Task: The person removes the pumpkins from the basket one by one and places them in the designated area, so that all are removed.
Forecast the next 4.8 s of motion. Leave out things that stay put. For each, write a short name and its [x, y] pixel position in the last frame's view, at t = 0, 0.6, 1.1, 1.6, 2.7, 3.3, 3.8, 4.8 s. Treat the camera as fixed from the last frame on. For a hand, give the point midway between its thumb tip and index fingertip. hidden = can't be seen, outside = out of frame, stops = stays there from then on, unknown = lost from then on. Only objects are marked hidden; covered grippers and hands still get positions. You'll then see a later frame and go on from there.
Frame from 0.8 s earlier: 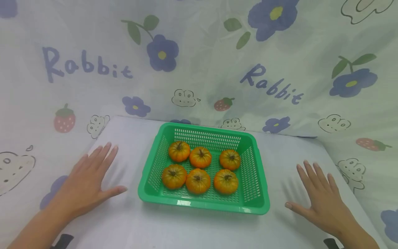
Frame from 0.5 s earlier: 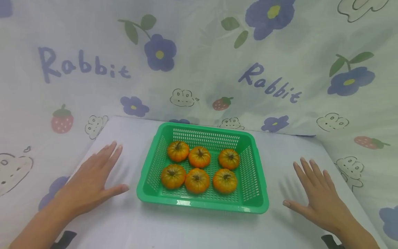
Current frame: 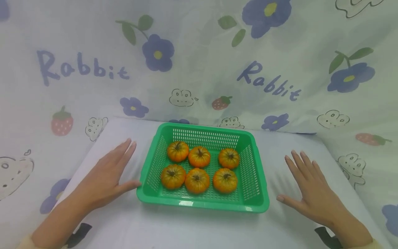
small orange pumpkin: [225, 181] [225, 181] [225, 181] [225, 181] [224, 178] [223, 176] [223, 175] [257, 155]
left hand: [133, 166] [145, 157] [146, 152] [146, 151] [147, 155] [147, 156] [149, 157] [150, 158]
right hand: [280, 179] [257, 174] [236, 175] [225, 180] [225, 179] [224, 178] [225, 177] [261, 159]

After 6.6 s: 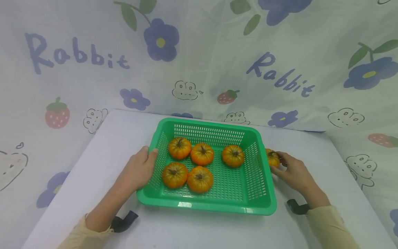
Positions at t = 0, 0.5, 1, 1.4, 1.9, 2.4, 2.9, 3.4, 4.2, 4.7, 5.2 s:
right hand: [270, 161] [270, 161] [275, 154] [258, 152] [238, 159] [233, 160] [234, 160] [234, 161] [232, 161] [230, 160] [229, 159]

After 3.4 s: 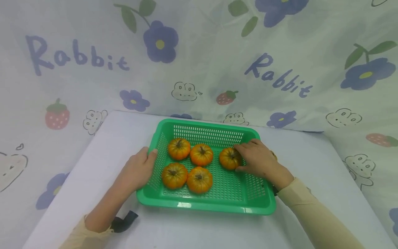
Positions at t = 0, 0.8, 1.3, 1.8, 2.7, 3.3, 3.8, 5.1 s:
small orange pumpkin: [230, 158] [229, 159] [228, 159] [227, 158] [226, 152] [229, 148] [248, 148] [282, 168]
left hand: [151, 156] [152, 150] stops
right hand: [233, 161] [231, 162] [229, 160] [229, 159] [227, 154] [233, 151] [253, 152] [286, 173]

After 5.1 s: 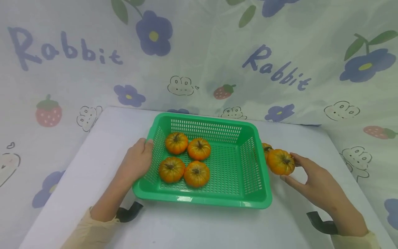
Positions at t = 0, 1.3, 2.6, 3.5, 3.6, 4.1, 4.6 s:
small orange pumpkin: [280, 163] [274, 174] [273, 179] [273, 179] hidden hidden hidden
right hand: [285, 167] [273, 177] [274, 177] [240, 152] [231, 148] [201, 141] [195, 149]

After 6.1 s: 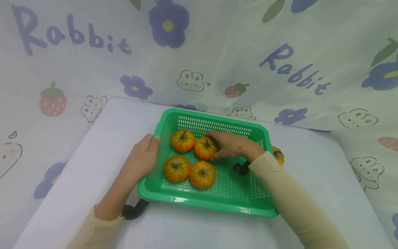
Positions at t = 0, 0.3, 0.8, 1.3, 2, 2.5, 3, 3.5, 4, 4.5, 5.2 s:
small orange pumpkin: [206, 148] [206, 148] [205, 146] [204, 144] [204, 141] [204, 139] [208, 139] [223, 139] [255, 143] [294, 147] [301, 149]
right hand: [203, 148] [203, 148] [202, 146] [202, 143] [202, 140] [202, 137] [206, 138] [224, 140] [259, 144] [296, 148] [305, 150]

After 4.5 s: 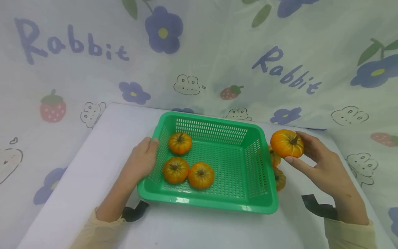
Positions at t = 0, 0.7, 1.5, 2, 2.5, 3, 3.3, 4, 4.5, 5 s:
small orange pumpkin: [287, 144] [296, 145] [295, 151] [292, 154] [286, 155] [285, 156] [285, 156] [282, 157] stops
right hand: [290, 146] [299, 148] [296, 154] [293, 156] [287, 157] [286, 158] [287, 157] [292, 155] [284, 151] [253, 150]

